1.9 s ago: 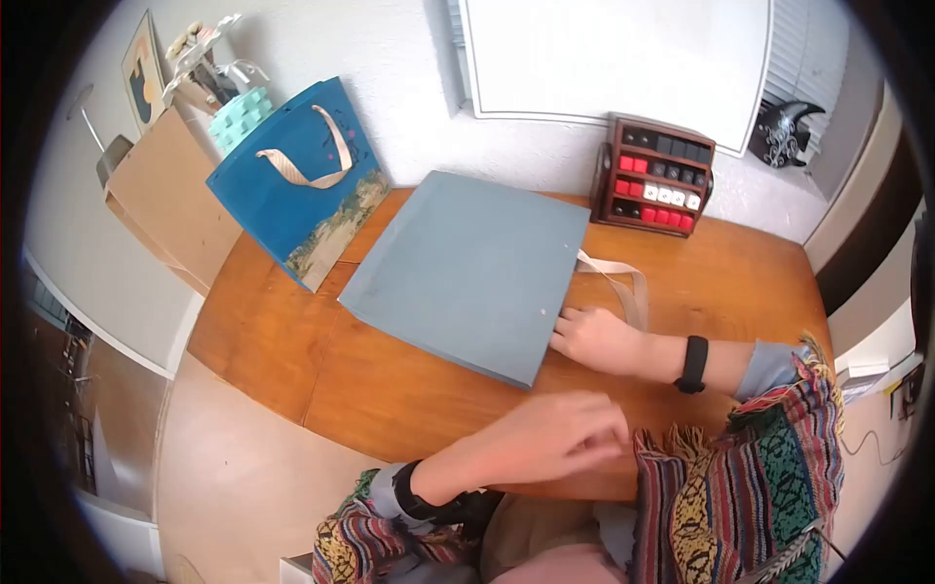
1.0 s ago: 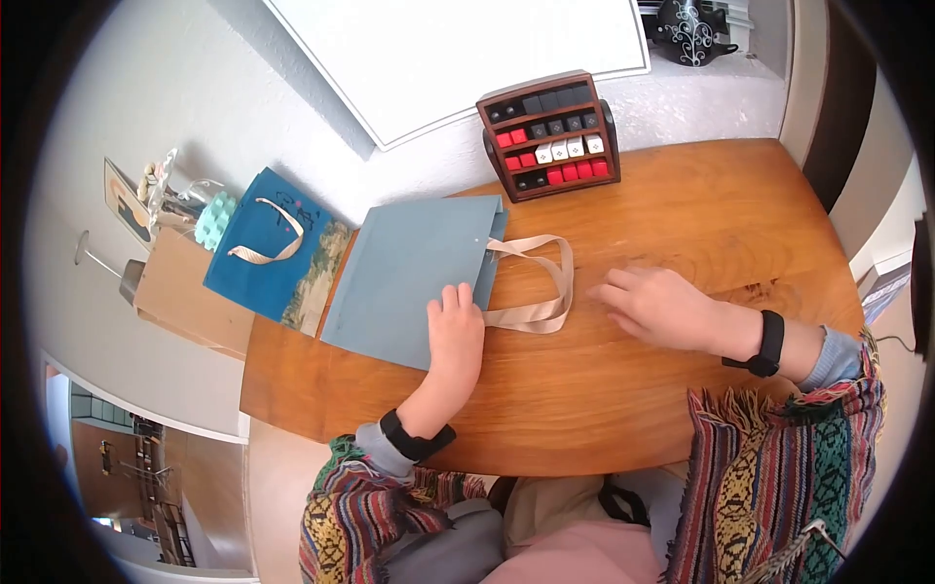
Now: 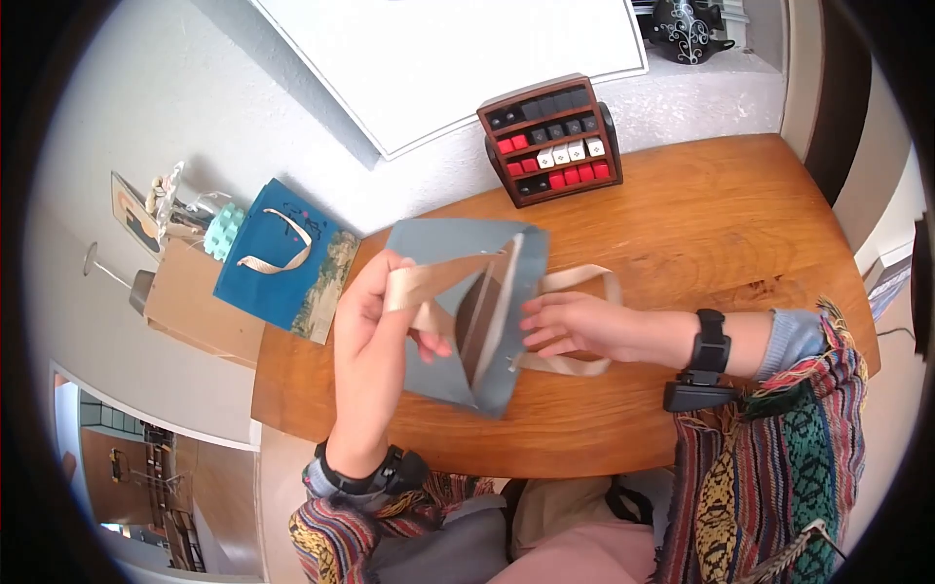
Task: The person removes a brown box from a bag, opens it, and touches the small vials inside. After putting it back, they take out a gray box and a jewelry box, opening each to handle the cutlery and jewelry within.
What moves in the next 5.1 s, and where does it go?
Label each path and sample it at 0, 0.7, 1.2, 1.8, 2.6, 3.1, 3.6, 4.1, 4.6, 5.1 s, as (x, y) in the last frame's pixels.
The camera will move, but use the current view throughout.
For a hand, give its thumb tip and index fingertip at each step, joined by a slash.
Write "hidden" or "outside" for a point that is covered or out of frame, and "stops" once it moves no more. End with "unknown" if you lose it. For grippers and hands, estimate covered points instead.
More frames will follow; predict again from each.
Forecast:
gray-blue paper bag with ribbon handles: (465, 310) (485, 344) (484, 345) (482, 336) (508, 361) (524, 389) (455, 383) (373, 351) (367, 333) (386, 275)
brown hinged box of vials: (485, 310) hidden hidden hidden hidden hidden (614, 358) (607, 316) (644, 304) (627, 326)
left hand: (413, 284)/(425, 288) (382, 355)/(376, 352) (388, 348)/(387, 363) (387, 356)/(390, 365) (400, 374)/(415, 372) (408, 366)/(434, 375) (344, 370)/(373, 367) (292, 371)/(323, 354) (275, 356)/(307, 340) (317, 321)/(342, 312)
right hand: (530, 314)/(520, 314) (525, 335)/(527, 334) (523, 337)/(525, 343) (538, 294)/(527, 316) (553, 319)/(545, 338) (578, 334)/(568, 350) (595, 338)/(580, 347) (665, 297)/(649, 301) (716, 269)/(694, 280) (692, 339)/(672, 353)

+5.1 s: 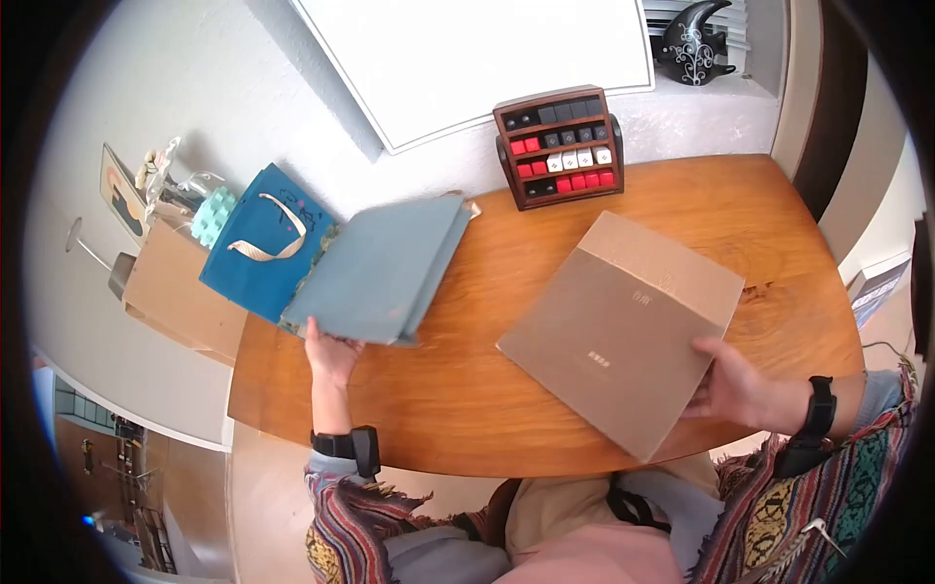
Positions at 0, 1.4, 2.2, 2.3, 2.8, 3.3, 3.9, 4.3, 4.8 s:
gray-blue paper bag with ribbon handles: (383, 270) (408, 265) stops
brown hinged box of vials: (625, 330) (692, 274) (692, 274) (692, 274) (692, 277) (692, 277) (689, 266) (660, 254) (587, 282)
left hand: (308, 315)/(333, 307) (502, 355)/(513, 335) (478, 379)/(489, 364) (478, 375)/(489, 359) unknown
right hand: (695, 338)/(672, 354) (780, 232)/(777, 237) (764, 316)/(758, 287) (767, 339)/(758, 293) (772, 341)/(771, 299) (787, 303)/(787, 288) (792, 276)/(779, 275) (720, 326)/(734, 236) (642, 357)/(612, 294)

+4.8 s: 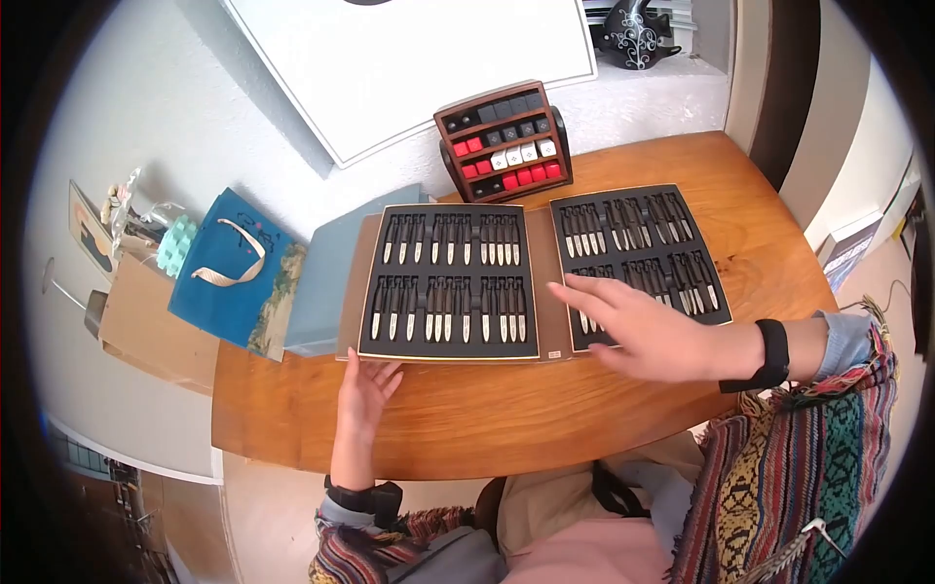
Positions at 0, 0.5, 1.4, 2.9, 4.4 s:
brown hinged box of vials: (544, 277) (557, 278) (604, 300) stops
small dark vial with pale label: hidden hidden hidden (639, 325) (440, 327)
left hand: (346, 345)/(377, 340) (367, 358)/(394, 355) (480, 477)/(515, 504) (624, 375)/(631, 329) (432, 340)/(427, 329)
right hand: (600, 346)/(559, 284) (616, 330)/(591, 286) (637, 305)/(626, 292) (557, 238)/(540, 237) (598, 201)/(580, 201)

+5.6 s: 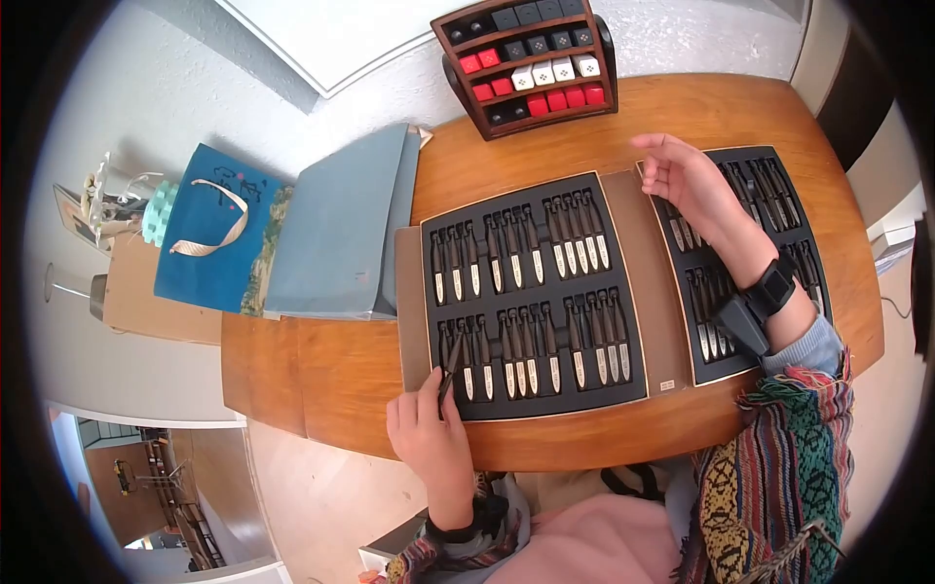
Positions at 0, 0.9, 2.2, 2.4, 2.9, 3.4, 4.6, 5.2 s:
small dark vial with pale label: (451, 365) (471, 366) (455, 364) (454, 364) (456, 368) (457, 367) (455, 352) (454, 354)
left hand: (444, 393)/(436, 375) (437, 390)/(440, 377) (454, 376)/(443, 359) (453, 373)/(445, 359) (463, 377)/(459, 366) (465, 372)/(460, 367) (471, 383)/(456, 365) (484, 394)/(458, 365)

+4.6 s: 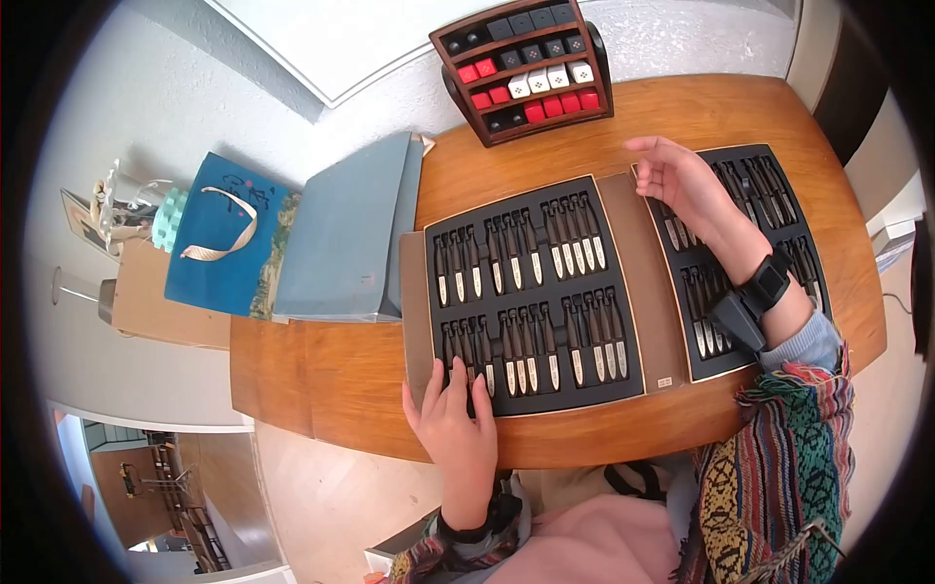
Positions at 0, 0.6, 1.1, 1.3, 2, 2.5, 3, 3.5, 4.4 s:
left hand: (473, 381)/(458, 364) (485, 392)/(460, 364) (587, 394)/(571, 343) (651, 389)/(651, 333) (711, 369)/(706, 325) (711, 364)/(702, 323) (702, 354)/(703, 326) (689, 366)/(684, 311) (650, 377)/(662, 329)

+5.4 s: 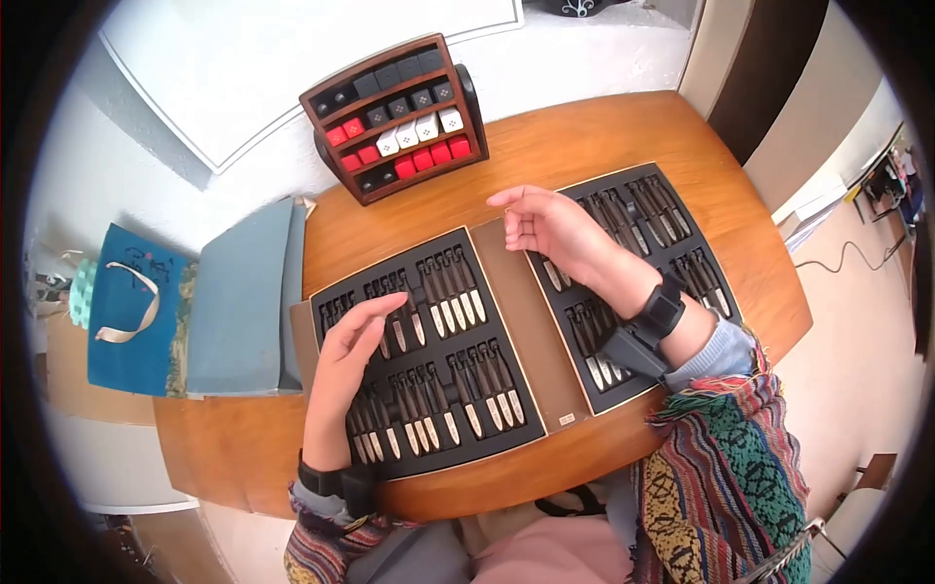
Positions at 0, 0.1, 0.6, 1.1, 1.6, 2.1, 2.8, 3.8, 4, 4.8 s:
small dark vial: hidden hidden hidden (713, 283) (713, 283) (713, 284) (635, 287) (430, 300) (427, 308) (447, 270)
small dark vial with pale label: hidden hidden hidden (704, 287) (704, 287) (703, 288) (649, 301) (442, 360) (440, 369) (416, 310)
right hand: (516, 204)/(492, 203) (515, 204)/(491, 202) (518, 204)/(495, 203) (661, 236)/(651, 195) (711, 290)/(707, 241) (698, 303)/(711, 252) (651, 305)/(662, 299) (431, 316)/(436, 332) (431, 325)/(440, 340) (445, 270)/(438, 286)

